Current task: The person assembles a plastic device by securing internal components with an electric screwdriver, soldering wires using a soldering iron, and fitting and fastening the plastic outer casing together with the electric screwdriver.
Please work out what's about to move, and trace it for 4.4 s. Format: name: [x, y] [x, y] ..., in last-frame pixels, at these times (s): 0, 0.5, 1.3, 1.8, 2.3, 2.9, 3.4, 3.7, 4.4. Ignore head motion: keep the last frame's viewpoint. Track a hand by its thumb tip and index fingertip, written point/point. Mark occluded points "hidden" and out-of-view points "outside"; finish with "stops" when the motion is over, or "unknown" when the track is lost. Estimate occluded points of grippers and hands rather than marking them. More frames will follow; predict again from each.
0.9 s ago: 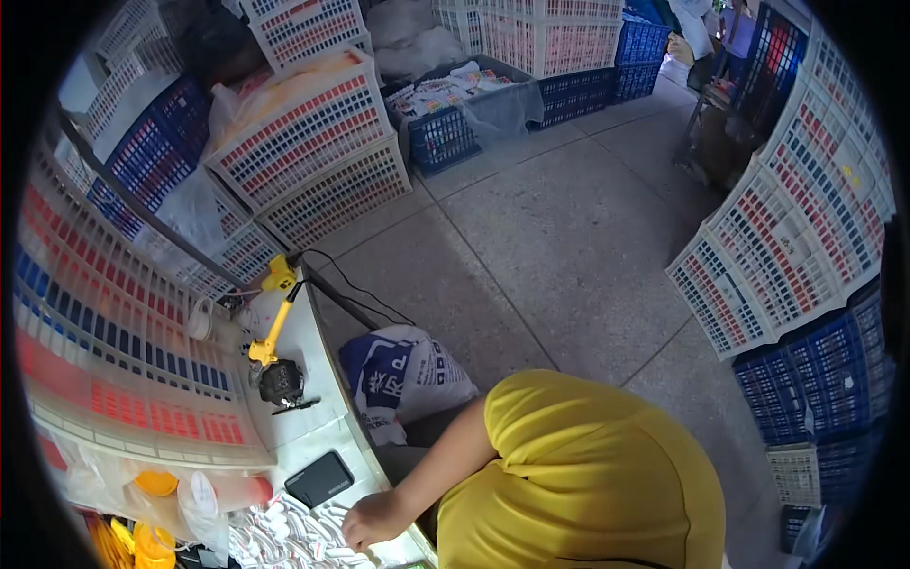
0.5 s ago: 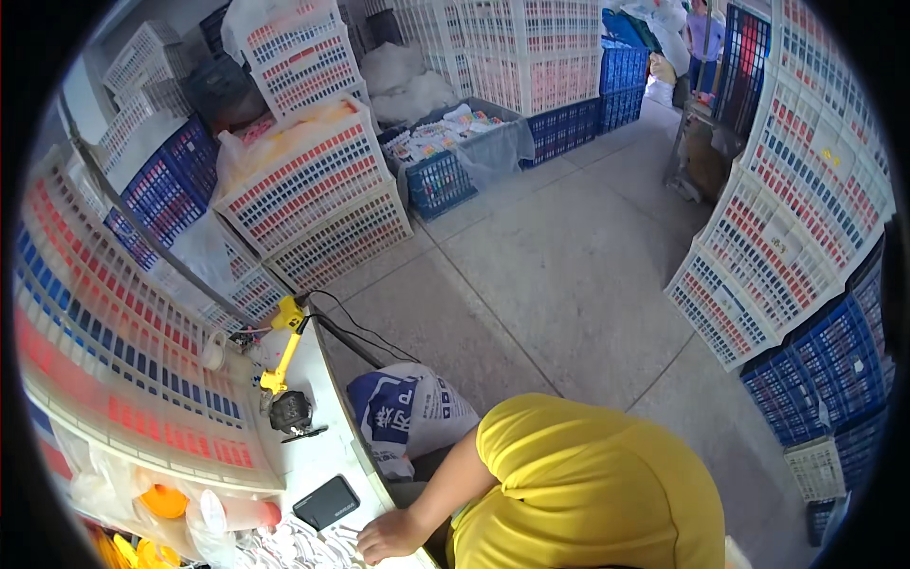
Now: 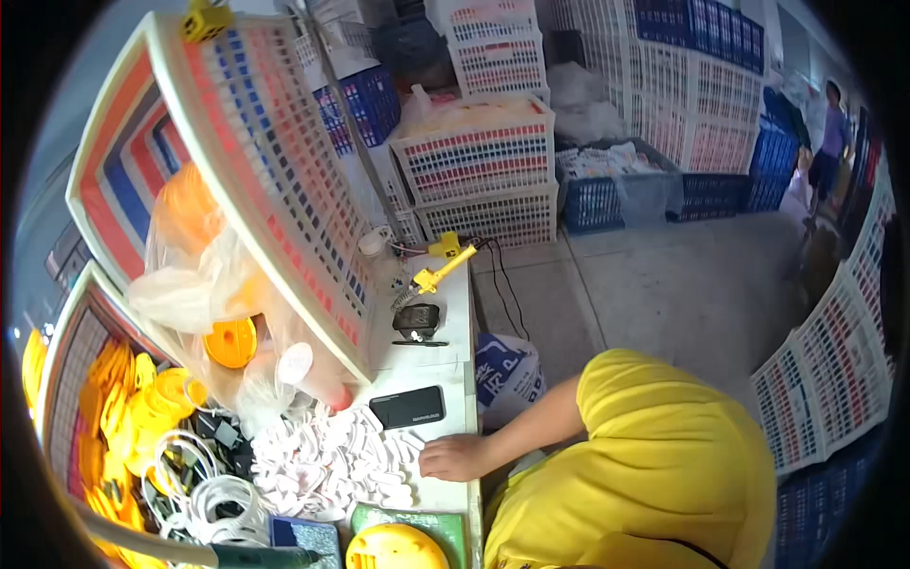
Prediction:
right hand: [431, 476]/[427, 475] [424, 480]/[419, 479] [417, 407]/[417, 407] unknown

